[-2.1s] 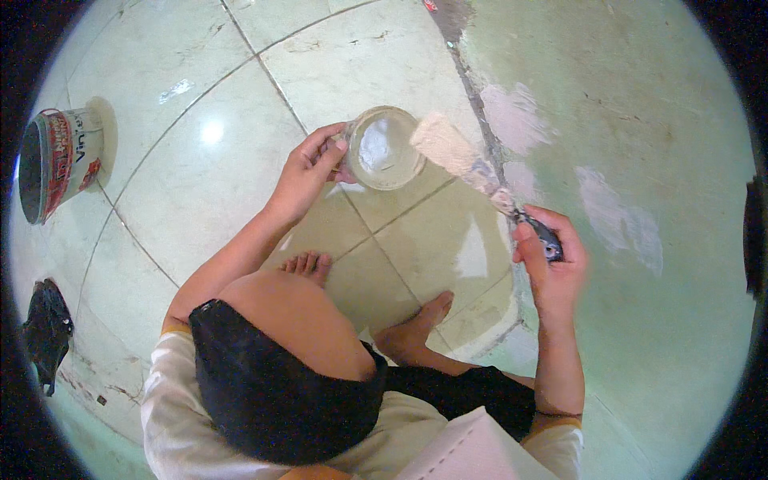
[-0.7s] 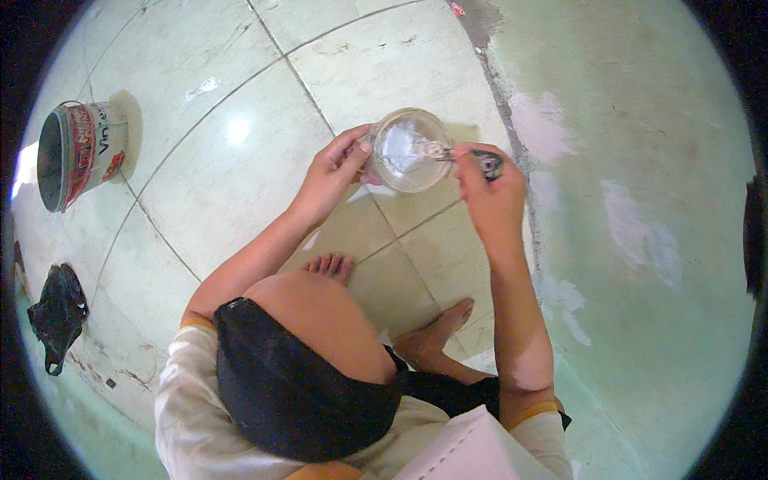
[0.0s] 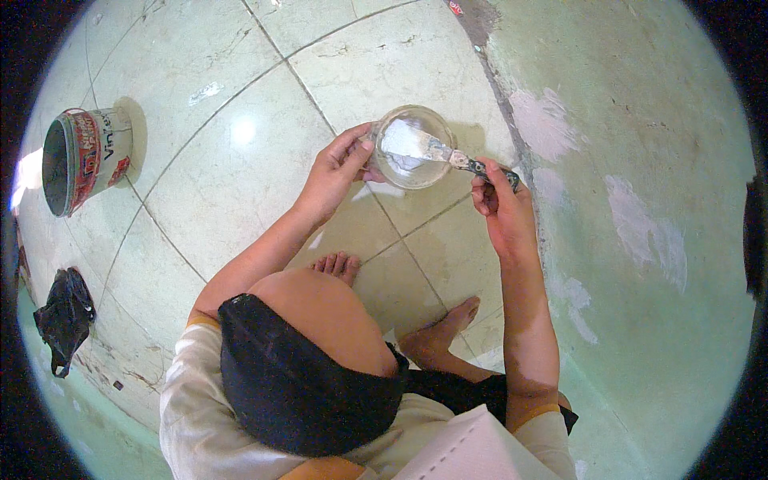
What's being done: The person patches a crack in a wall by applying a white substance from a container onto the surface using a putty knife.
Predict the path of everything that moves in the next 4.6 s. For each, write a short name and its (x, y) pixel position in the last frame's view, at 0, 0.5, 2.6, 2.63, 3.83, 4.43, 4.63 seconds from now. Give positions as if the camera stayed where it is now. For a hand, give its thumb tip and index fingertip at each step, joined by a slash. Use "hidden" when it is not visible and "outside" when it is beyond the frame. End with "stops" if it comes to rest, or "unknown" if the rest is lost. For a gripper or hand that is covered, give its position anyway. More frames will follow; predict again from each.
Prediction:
putty knife with dark handle: (446, 155) (454, 165) (467, 14) (469, 18) (495, 41) (512, 58) (501, 54)
left hand: (370, 143)/(375, 131) (360, 136)/(367, 124) (380, 268)/(385, 253) stops
right hand: (493, 165)/(480, 164) (504, 180)/(490, 180) (470, 35)/(469, 47) (472, 36)/(471, 48) (501, 61)/(496, 76) (517, 84)/(514, 97) (507, 85)/(508, 94)

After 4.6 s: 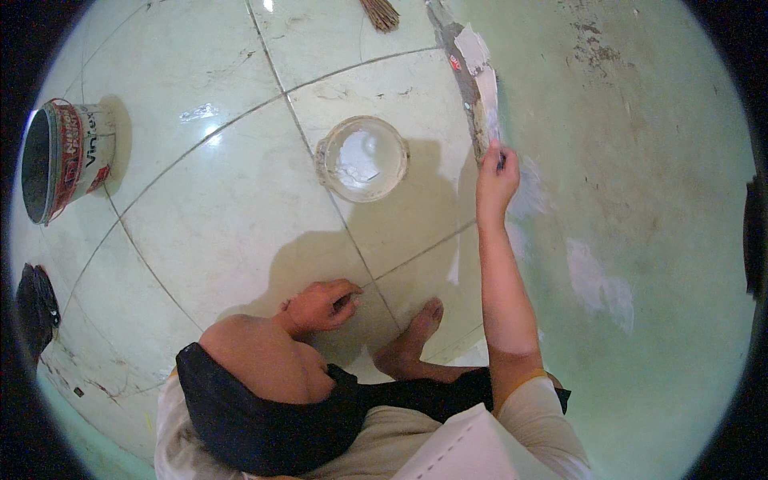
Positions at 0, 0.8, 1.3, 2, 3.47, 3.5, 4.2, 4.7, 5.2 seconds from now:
putty knife with dark handle: (492, 115) (477, 97) (461, 87) (467, 123) (410, 158) (412, 159) (416, 162) (411, 162) (434, 177)
left hand: (355, 306)/(357, 294) (355, 303)/(358, 291) (354, 305)/(358, 294) (353, 292)/(356, 282) (323, 173)/(321, 163) stops
right hand: (492, 147)/(490, 153) (481, 116)/(487, 123) (474, 120)/(471, 126) (501, 162)/(497, 163) (442, 141)/(431, 150) (444, 142)/(432, 151) (450, 147)/(436, 151) (464, 148)/(445, 156) (482, 183)/(468, 183)

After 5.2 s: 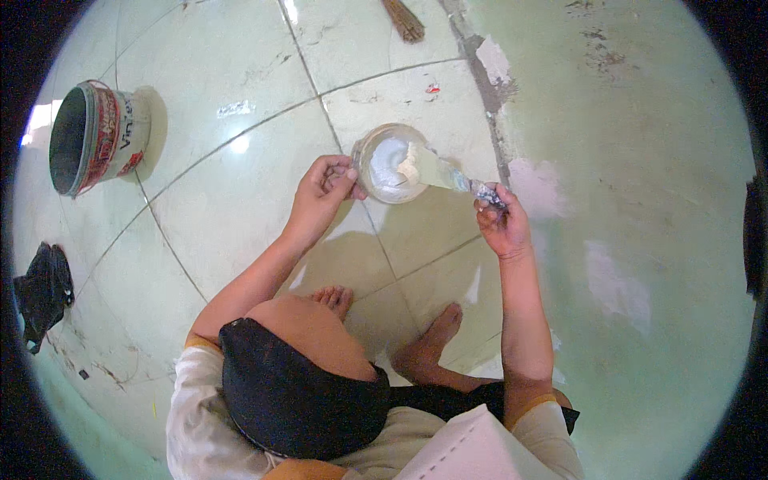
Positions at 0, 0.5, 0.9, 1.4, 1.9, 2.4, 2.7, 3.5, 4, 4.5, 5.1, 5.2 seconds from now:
putty knife with dark handle: (456, 180) (499, 120) (484, 91) (491, 101) (486, 87) (496, 108) (501, 126) (521, 149) (523, 131) (521, 129) (503, 120) (506, 133)
left hand: (353, 171)/(352, 163) (338, 197)/(339, 190) (366, 278)/(371, 271) (372, 288)/(374, 283) stops
right hand: (502, 186)/(489, 186) (515, 144)/(506, 144) (491, 110)/(486, 115) (496, 124)/(493, 130) (490, 104)/(487, 108) (497, 133)/(494, 137) (509, 152)/(505, 155) (530, 175)/(524, 177) (533, 155)/(527, 156) (532, 150)/(526, 156) (507, 143)/(507, 150) (510, 156)/(512, 160)

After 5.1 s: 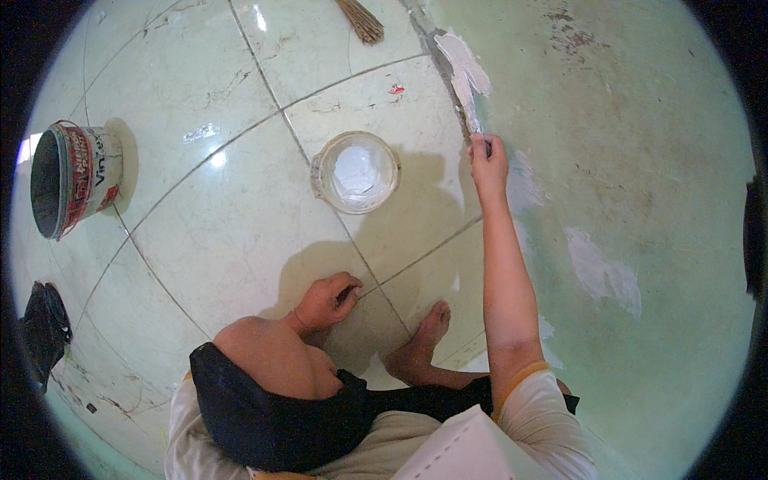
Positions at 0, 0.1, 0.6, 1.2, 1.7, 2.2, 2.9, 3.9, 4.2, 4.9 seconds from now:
putty knife with dark handle: (470, 113) (475, 126) (466, 105) (476, 119) (482, 128) (462, 83) (459, 69) (466, 115) (449, 60) (454, 64)
right hand: (476, 136)/(477, 143) (481, 149)/(483, 152) (473, 127)/(478, 130) (483, 145)/(487, 146) (490, 151)/(492, 153) (468, 106)/(473, 109) (465, 89)/(471, 92) (474, 142)/(479, 143) (456, 78)/(463, 83) (463, 86)/(470, 88)

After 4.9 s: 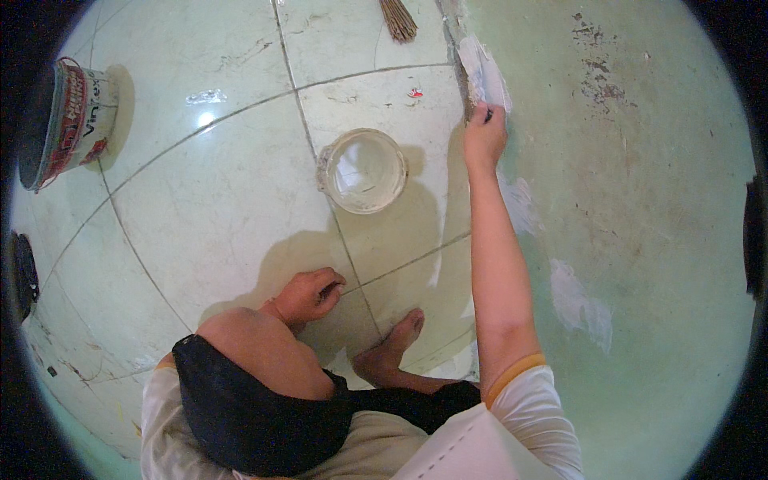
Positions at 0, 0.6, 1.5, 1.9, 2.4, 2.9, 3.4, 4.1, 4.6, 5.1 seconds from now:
putty knife with dark handle: (478, 82) (487, 100) (477, 123) (486, 160) (501, 148) (506, 149) (447, 202) (397, 181) (407, 180) (406, 177)
left hand: (338, 292)/(340, 285) (335, 293)/(338, 285) (336, 292)/(341, 284) (337, 293)/(339, 285) (339, 290)/(340, 283) (336, 287)/(339, 279) (249, 174)/(254, 170) (321, 184)/(317, 166) stops
right hand: (482, 105)/(487, 108) (491, 124)/(493, 130) (478, 147)/(481, 147) (486, 185)/(487, 189) (498, 178)/(501, 179) (501, 182)/(502, 183) (477, 225)/(481, 216) (411, 171)/(409, 183) (438, 171)/(424, 175) (455, 172)/(433, 177)

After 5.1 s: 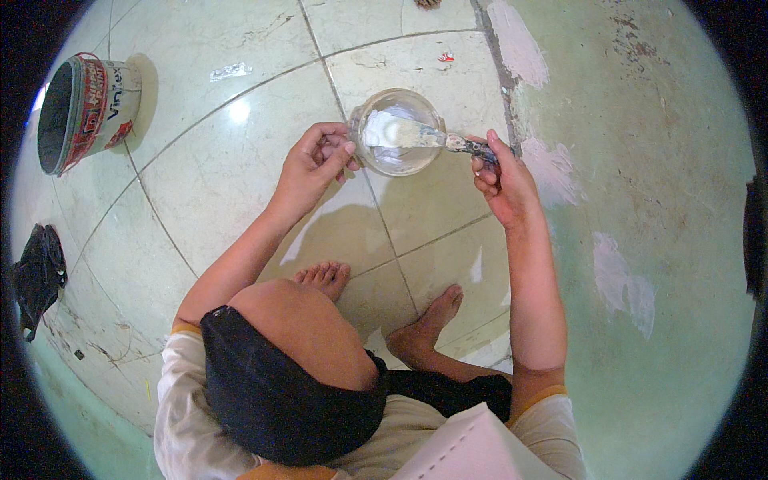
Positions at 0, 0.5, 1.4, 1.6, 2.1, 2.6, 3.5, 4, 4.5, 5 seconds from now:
putty knife with dark handle: (442, 140) (469, 155) (491, 56) (489, 48) (498, 68) (497, 54) (507, 120) (520, 127) (533, 132) (553, 115)
left hand: (351, 146)/(349, 132) (338, 139)/(337, 128) (187, 79)/(180, 77) stops
right hand: (493, 134)/(470, 140) (512, 174)/(495, 173) (490, 79)/(483, 85) (487, 69)/(480, 76) (494, 86)/(487, 91) (492, 76)/(486, 84) (505, 141)/(499, 146) (521, 151)/(513, 155) (535, 152)/(529, 160) (564, 133)/(567, 140)

